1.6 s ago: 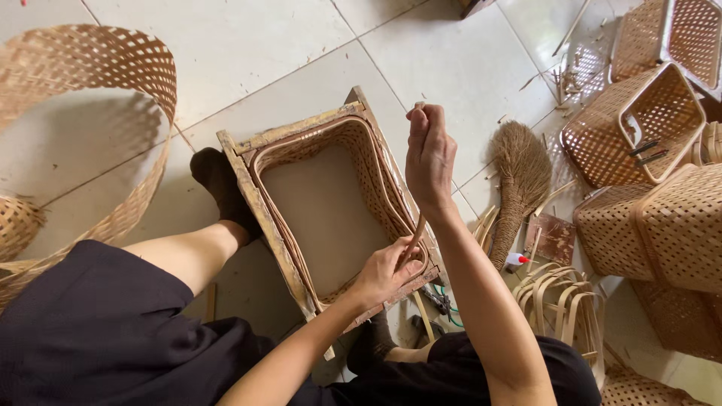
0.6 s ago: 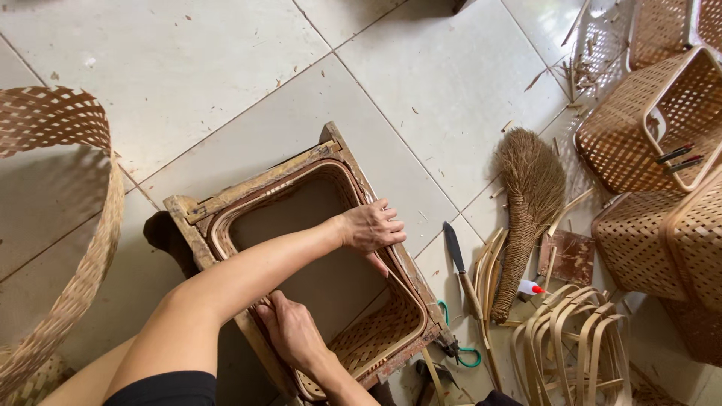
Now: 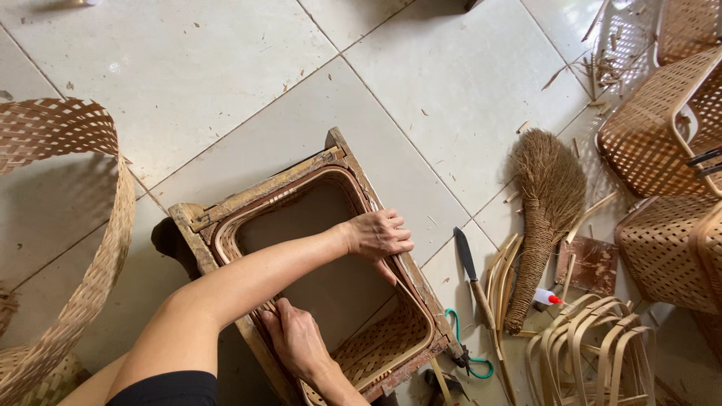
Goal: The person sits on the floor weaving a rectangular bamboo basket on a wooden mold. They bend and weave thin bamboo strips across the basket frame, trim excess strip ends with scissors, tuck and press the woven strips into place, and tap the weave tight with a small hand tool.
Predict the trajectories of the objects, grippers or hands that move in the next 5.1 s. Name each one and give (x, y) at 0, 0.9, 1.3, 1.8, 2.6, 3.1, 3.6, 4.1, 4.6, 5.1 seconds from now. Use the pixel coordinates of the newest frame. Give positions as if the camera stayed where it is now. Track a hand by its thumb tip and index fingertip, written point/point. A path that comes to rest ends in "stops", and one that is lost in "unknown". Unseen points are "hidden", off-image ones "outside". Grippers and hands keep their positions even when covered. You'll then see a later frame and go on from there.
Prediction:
long bamboo strip: (381, 266) (426, 353) (397, 342) (382, 328) (346, 278) (349, 264) (336, 243) stops
long bamboo strip: hidden hidden hidden hidden hidden hidden (506, 390) (595, 383) (414, 344) (341, 337)
left hand: (392, 286)/(390, 241) (401, 254)/(388, 206) (405, 336)/(409, 321) (406, 330)/(410, 318) (377, 284)/(381, 295) (378, 273)/(365, 277) (326, 388)/(326, 373) (348, 350)/(349, 321) (379, 368)/(381, 358) (365, 351)/(365, 349)
right hand: (265, 311)/(281, 323) (433, 199)/(422, 208) (384, 205)/(387, 210) (361, 187)/(376, 198) (316, 196)/(313, 180) (406, 217)/(405, 192) (497, 363)/(497, 358) (592, 387)/(594, 375) (419, 293)/(431, 233) (301, 234)/(320, 240)

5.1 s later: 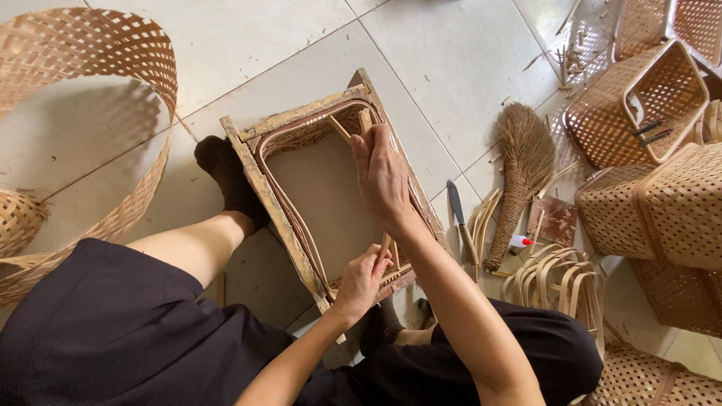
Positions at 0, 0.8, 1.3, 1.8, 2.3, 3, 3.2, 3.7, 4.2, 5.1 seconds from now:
wooden mold holding a woven basket: (336, 197) (336, 197) (336, 197) (349, 189) (425, 125) (386, 146) (394, 163) stops
long bamboo strip: (386, 214) (349, 194) (345, 193) (415, 148) stops
left hand: (389, 257)/(388, 256) (372, 232)/(372, 241) (363, 204)/(358, 202) outside (230, 379)/(315, 272) (328, 230)/(338, 197) (361, 242)/(356, 224) (378, 232)/(369, 230) (378, 231)/(368, 230) (360, 287)/(375, 254)
right hand: (358, 135)/(368, 146) (316, 149)/(314, 137) (349, 214)/(353, 214) (331, 288)/(337, 262) (486, 237)/(499, 211) (465, 247)/(466, 239) (434, 232)/(431, 226) (423, 248)/(424, 249) (423, 248)/(427, 249) (493, 186)/(499, 184)

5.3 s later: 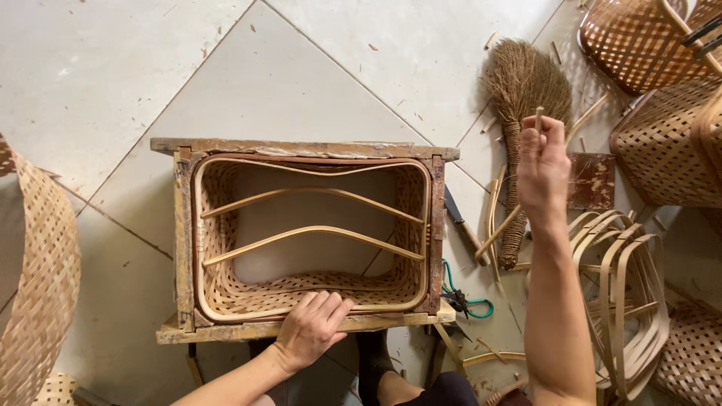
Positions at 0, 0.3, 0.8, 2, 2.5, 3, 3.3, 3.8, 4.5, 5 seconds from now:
short bamboo strip: (518, 210) (401, 244) (396, 251) (390, 253) (378, 246) stops
short bamboo strip: hidden hidden hidden hidden (494, 210) (490, 209) (491, 207) (494, 211) (466, 211) (367, 233)
left hand: (341, 337)/(349, 301) (345, 332)/(347, 305) (356, 327)/(345, 293) (361, 165)/(358, 160) (335, 342)/(329, 306) (330, 333)/(331, 299) (330, 333)/(331, 301) (332, 333)/(331, 297) (335, 330)/(328, 299) (340, 328)/(327, 302)
right hand: (529, 128)/(521, 125) (424, 166)/(414, 170) (402, 173)/(401, 178) (377, 177)/(385, 178) (486, 194)/(501, 187) (480, 201)/(491, 187) (478, 194)/(500, 183) (484, 185)/(490, 181) (495, 141)/(478, 138) (377, 162)/(366, 171)

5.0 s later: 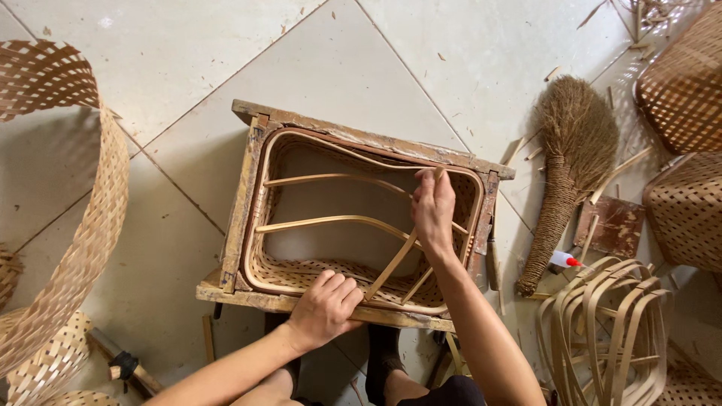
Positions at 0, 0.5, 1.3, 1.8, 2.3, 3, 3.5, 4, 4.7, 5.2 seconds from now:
short bamboo strip: (434, 265) (434, 265) (434, 265) (434, 265) (434, 265) (434, 265) (460, 260) (489, 296) (510, 358) (530, 330)
short bamboo strip: (412, 239) (422, 242) (419, 241) (416, 235) (416, 235) (420, 246) (470, 270) (506, 296) (541, 379) (523, 350)
green-handled scissors: (483, 323) (483, 323) (483, 323) (483, 323) (483, 323) (483, 323) (483, 323) (483, 323) (483, 323) (505, 317)
left hand: (363, 324)/(355, 297) (396, 167)/(399, 151) (394, 165)/(397, 156) (383, 165)/(388, 151) (383, 159)/(386, 153) (385, 167)/(388, 162) (385, 167)/(387, 163) (381, 170)/(380, 168) (377, 173)/(378, 173) (378, 175)/(383, 172)
right hand: (431, 173)/(418, 179) (413, 167)/(420, 169) (409, 186)/(414, 182) (398, 163)/(420, 125) (397, 157)/(408, 125) (403, 181)/(420, 190) (445, 182)/(450, 196) (453, 198)/(454, 204) (501, 307)/(522, 299) (485, 332)/(486, 321)

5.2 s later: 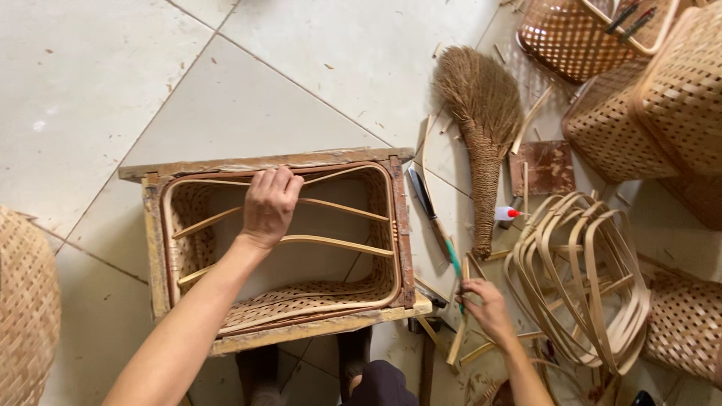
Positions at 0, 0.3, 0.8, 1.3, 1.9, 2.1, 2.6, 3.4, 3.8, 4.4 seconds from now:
green-handled scissors: (457, 276) (464, 271) (395, 225) (375, 160) (362, 158) (361, 159) (367, 162) (367, 167) (358, 163) (346, 164)
left hand: (293, 182)/(296, 178) (303, 197)/(299, 182) (306, 208)/(302, 183) (305, 210)/(302, 187) (302, 212)/(302, 188) stops
right hand: (456, 298)/(454, 287) (469, 280)/(464, 274) (410, 244)/(427, 226) (399, 179)/(411, 154) (377, 183)/(397, 149) (377, 183)/(399, 148) (377, 185)/(389, 150) (374, 178)/(390, 156) (378, 185)/(381, 147) (367, 185)/(368, 150)

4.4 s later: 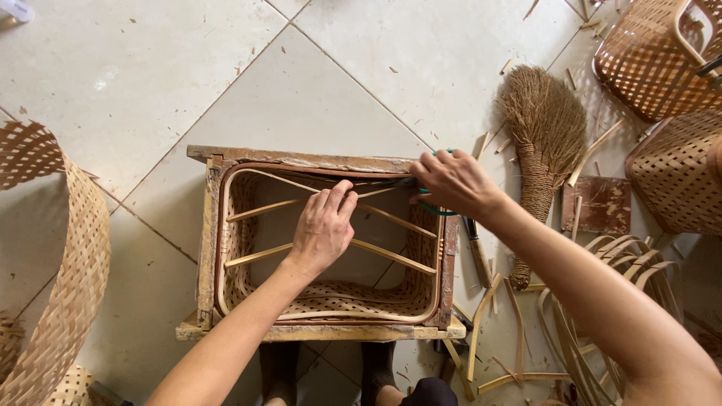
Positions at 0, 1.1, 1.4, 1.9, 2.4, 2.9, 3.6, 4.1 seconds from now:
green-handled scissors: (414, 185) (403, 185) (396, 185) (395, 185) (382, 186) (376, 188) stops
left hand: (343, 219)/(349, 193) (342, 218)/(350, 189) (344, 221)/(351, 191) (346, 223)/(352, 191) (347, 228)/(348, 213) (348, 233)/(345, 220) (356, 236)/(347, 223) (357, 237)/(346, 225)
right hand: (415, 200)/(422, 165) (402, 194)/(413, 167) (401, 199)/(405, 165) (395, 197)/(401, 167) (384, 196)/(387, 165) (376, 192)/(387, 168) (380, 199)/(390, 163) (380, 197)/(384, 164)

